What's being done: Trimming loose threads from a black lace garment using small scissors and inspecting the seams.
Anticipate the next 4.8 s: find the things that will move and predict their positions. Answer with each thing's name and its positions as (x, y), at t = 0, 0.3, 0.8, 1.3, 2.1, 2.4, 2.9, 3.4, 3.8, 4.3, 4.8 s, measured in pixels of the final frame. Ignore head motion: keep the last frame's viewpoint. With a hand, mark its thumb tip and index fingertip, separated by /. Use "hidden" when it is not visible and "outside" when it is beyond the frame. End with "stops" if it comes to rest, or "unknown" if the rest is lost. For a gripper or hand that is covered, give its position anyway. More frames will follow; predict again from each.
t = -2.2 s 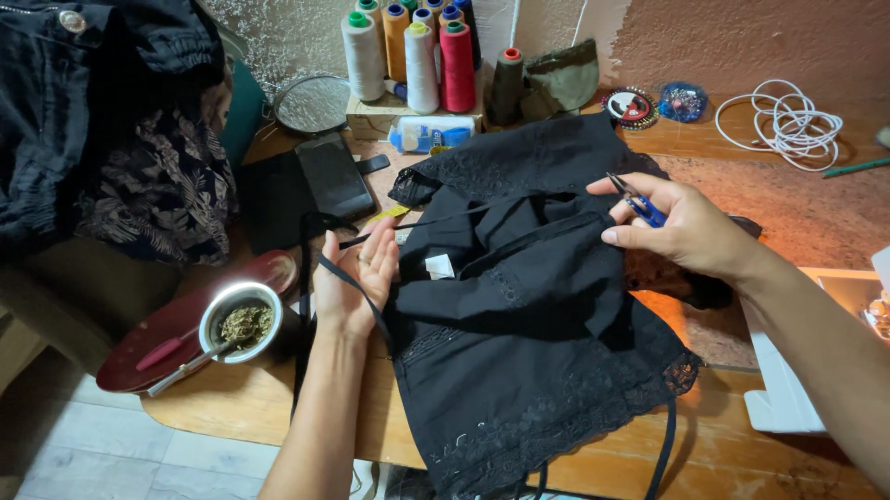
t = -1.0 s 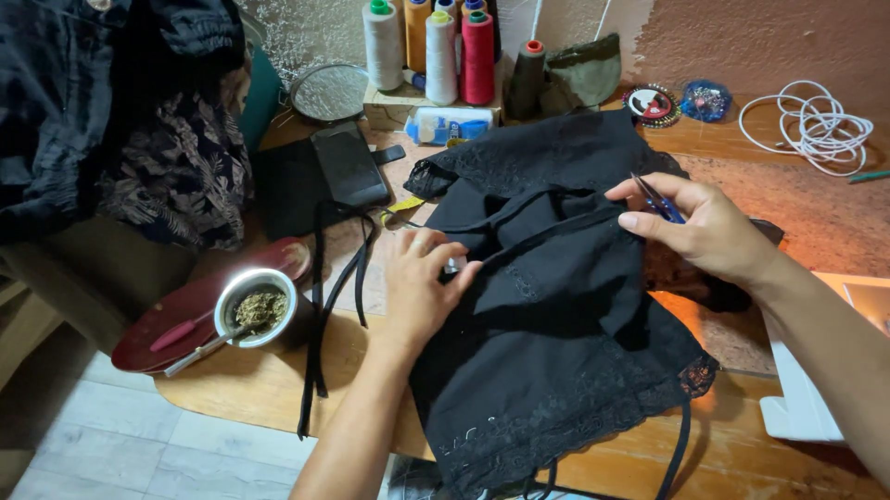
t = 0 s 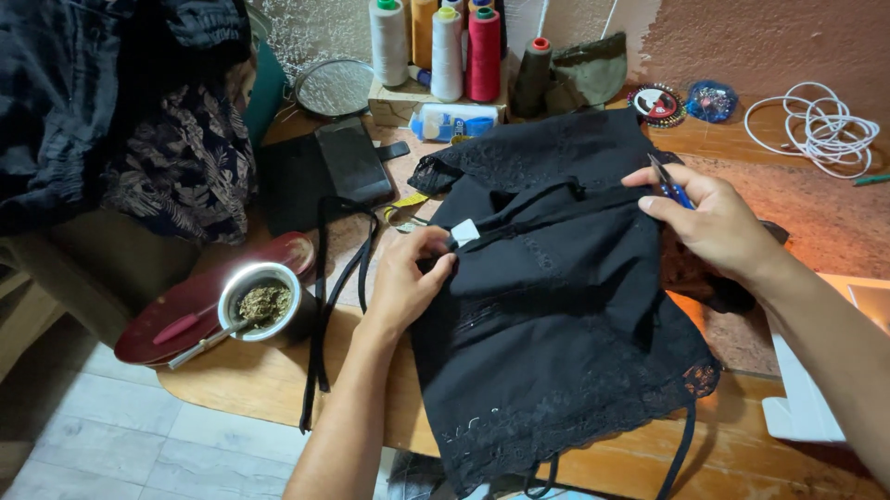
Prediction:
blue thread snips: (669, 185) (669, 184) (672, 184) (674, 186) (673, 185) (672, 190) (674, 186) (673, 183) (687, 181) stops
white fabric label: (464, 232) (462, 235) (480, 259) (473, 250) (453, 218) (445, 210) (446, 205) (447, 216) (463, 213) (466, 212) (462, 229)
left hand: (451, 257)/(449, 239) (447, 248)/(456, 249) (467, 294)/(470, 275) (459, 273)/(461, 265) (427, 243)/(430, 237) (415, 234)/(419, 228) (404, 231)/(417, 230) (408, 247)/(413, 226) (394, 240)/(398, 237) (427, 241)/(425, 243) (424, 254)/(413, 215)

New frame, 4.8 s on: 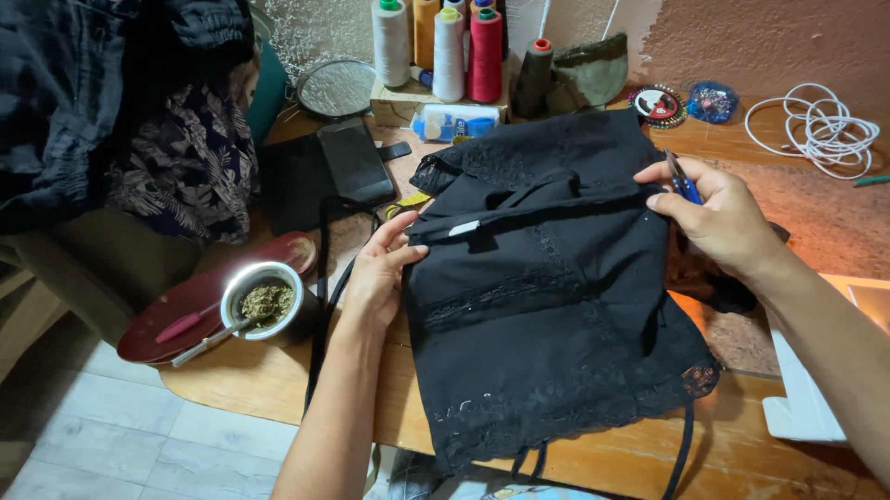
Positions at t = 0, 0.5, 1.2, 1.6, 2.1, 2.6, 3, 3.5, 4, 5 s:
black lace camisole with straps: (549, 319) (545, 317) (545, 315) (546, 315) (544, 316) (543, 321) (548, 319) (544, 320) (544, 312) (500, 306)
blue thread snips: (681, 181) (682, 181) (679, 183) (678, 184) (677, 185) (658, 213) (645, 221) (638, 226) (517, 258) (510, 395)
white fabric label: (463, 228) (463, 205) (462, 192) (463, 192) (462, 193) (466, 207) (468, 209) (462, 228) (475, 270) (446, 388)
left hand: (425, 253)/(415, 214) (415, 238)/(402, 216) (410, 240)/(393, 209) (411, 239)/(389, 196) (413, 243)/(399, 211) (406, 253)/(413, 237) (471, 223)/(465, 195) (454, 225)/(457, 227) (467, 282)/(464, 275) (438, 405)/(441, 405)
right hand: (652, 201)/(641, 179) (653, 201)/(640, 180) (652, 202)/(638, 183) (650, 203)/(638, 184) (648, 204)/(638, 184) (641, 225)/(626, 217) (635, 235)/(619, 221) (631, 241)/(616, 221) (525, 259)/(512, 278) (492, 374)/(501, 418)

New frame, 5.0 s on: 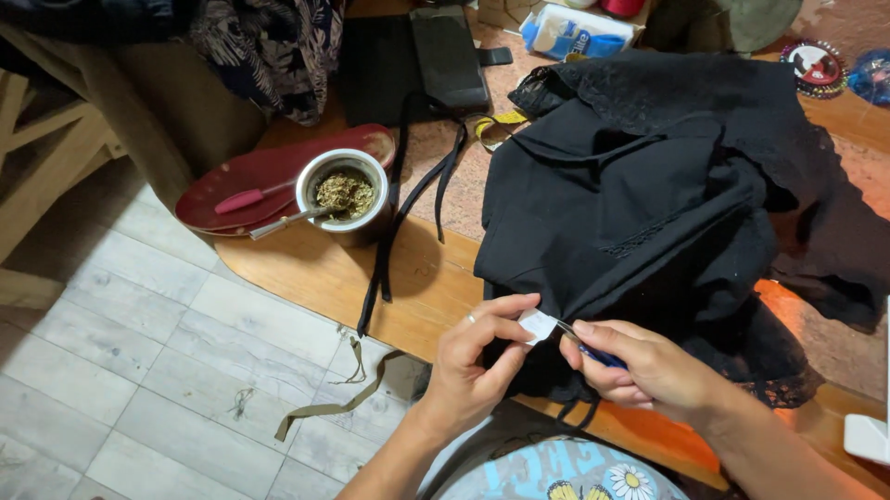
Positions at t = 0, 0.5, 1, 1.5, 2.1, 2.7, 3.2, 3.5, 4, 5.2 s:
blue thread snips: (591, 347) (590, 343) (591, 342) (588, 342) (587, 343) (584, 342) (581, 341) (581, 340) (578, 336) (670, 416)
left hand: (523, 340)/(528, 341) (520, 338)/(524, 339) (521, 337)/(525, 337) (521, 338)/(526, 340) (524, 339)/(527, 340) (525, 339)/(528, 341) (524, 340)/(529, 339) (526, 340)/(530, 339) (530, 341)/(536, 342) (265, 343)/(250, 350)
right hand: (576, 322)/(574, 368) (574, 317)/(576, 364) (574, 317)/(579, 360) (568, 315)/(571, 358) (564, 313)/(566, 356) (559, 311)/(561, 355) (557, 309)/(558, 354) (556, 308)/(559, 352) (553, 307)/(559, 352) (620, 438)/(610, 408)

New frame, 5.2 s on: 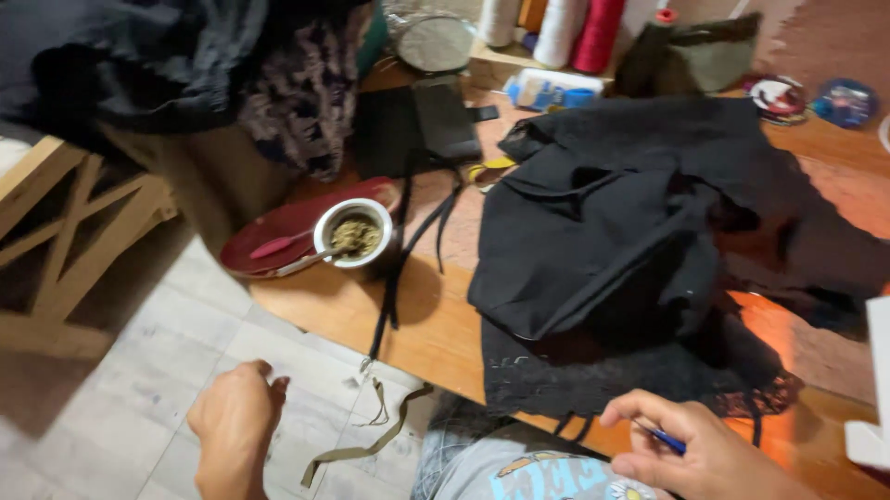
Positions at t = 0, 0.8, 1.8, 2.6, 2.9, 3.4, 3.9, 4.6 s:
black lace camisole with straps: (605, 285) (611, 301) (684, 365) stops
black lace shorts: (709, 150) (709, 150) (743, 172) (638, 225) (733, 161) (799, 105) outside (688, 240)
blue thread snips: (662, 437) (827, 308) outside (780, 205) outside hidden hidden (740, 389)
left hand: (287, 378)/(275, 386) (705, 295)/(754, 270) (699, 322)/(686, 227) (530, 187)/(567, 197) (643, 236)/(636, 226) unknown
right hand: (616, 461)/(606, 432) (777, 293)/(780, 281) outside (732, 226)/(738, 232) outside unknown

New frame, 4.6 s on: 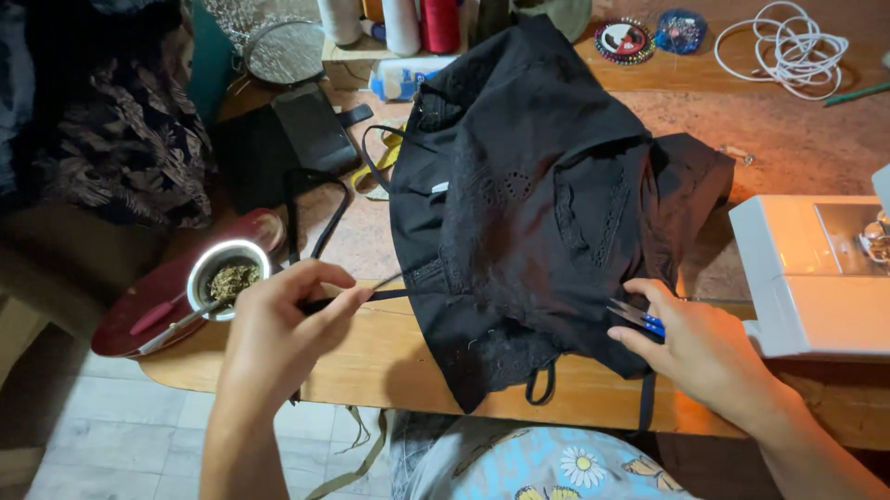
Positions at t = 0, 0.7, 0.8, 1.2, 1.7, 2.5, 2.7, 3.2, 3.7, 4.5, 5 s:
black lace shorts: (563, 194) (563, 194) (560, 197) (555, 194) (550, 200) (540, 127) (542, 121) (558, 105) (563, 106) (571, 166) (564, 163)
blue thread snips: (640, 319) (638, 240) (607, 222) (582, 227) (575, 153) (649, 145) (670, 84) (623, 28) (680, 3) (627, 55) (609, 78)
left hand: (365, 291)/(356, 299) (477, 385)/(479, 371) (496, 390)/(502, 361) (502, 370)/(512, 339) (560, 319)/(540, 302) (499, 150)/(487, 167) (513, 141)/(509, 146) (581, 174)/(577, 162) (657, 149)/(651, 147) (620, 293)/(605, 285) (598, 184)/(582, 194)
right hand: (616, 337)/(631, 288) (605, 254)/(612, 231) (583, 244)/(593, 221) (563, 254)/(570, 233) (552, 174)/(554, 161) (617, 173)/(625, 165) (625, 98)/(649, 103) (595, 48)/(612, 59) (644, 9)/(653, 21) (598, 60)/(606, 72) (590, 88)/(589, 80)

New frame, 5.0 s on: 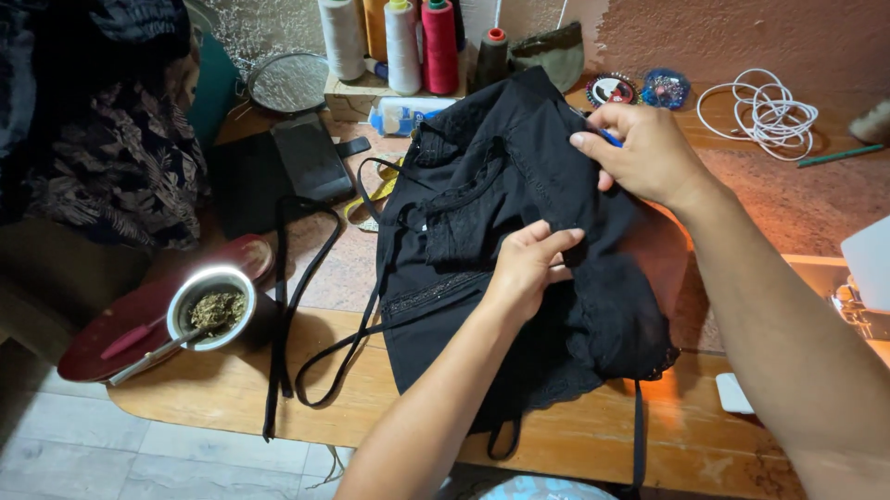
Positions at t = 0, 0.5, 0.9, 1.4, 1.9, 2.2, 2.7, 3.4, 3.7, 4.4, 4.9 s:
black lace shorts: (556, 208) (555, 204) (553, 206) (555, 204) (552, 201) (550, 205) (555, 203) (554, 206) (557, 208) (566, 190) (560, 184)
blue thread snips: (601, 133) (601, 178) (593, 191) (590, 190) (580, 183) (559, 190) (614, 140) (603, 159) (613, 155) (642, 114) (656, 100)
left hand: (588, 232)/(572, 239) (572, 232)/(544, 239) (572, 232)/(546, 236) (570, 228)/(556, 234) (557, 221)/(542, 230) (546, 218)/(541, 224) (525, 208)/(517, 219) (530, 214)/(510, 223) (532, 212)/(512, 221) (581, 284)/(580, 269) (543, 271)/(551, 234)
right hand: (583, 141)/(582, 133) (590, 208)/(584, 214) (587, 221)/(583, 224) (590, 215)/(596, 225) (566, 214)/(571, 221) (549, 212)/(546, 219) (599, 155)/(605, 164) (570, 191)/(598, 186) (588, 196)/(623, 175) (605, 142)/(616, 138) (629, 113)/(631, 123)

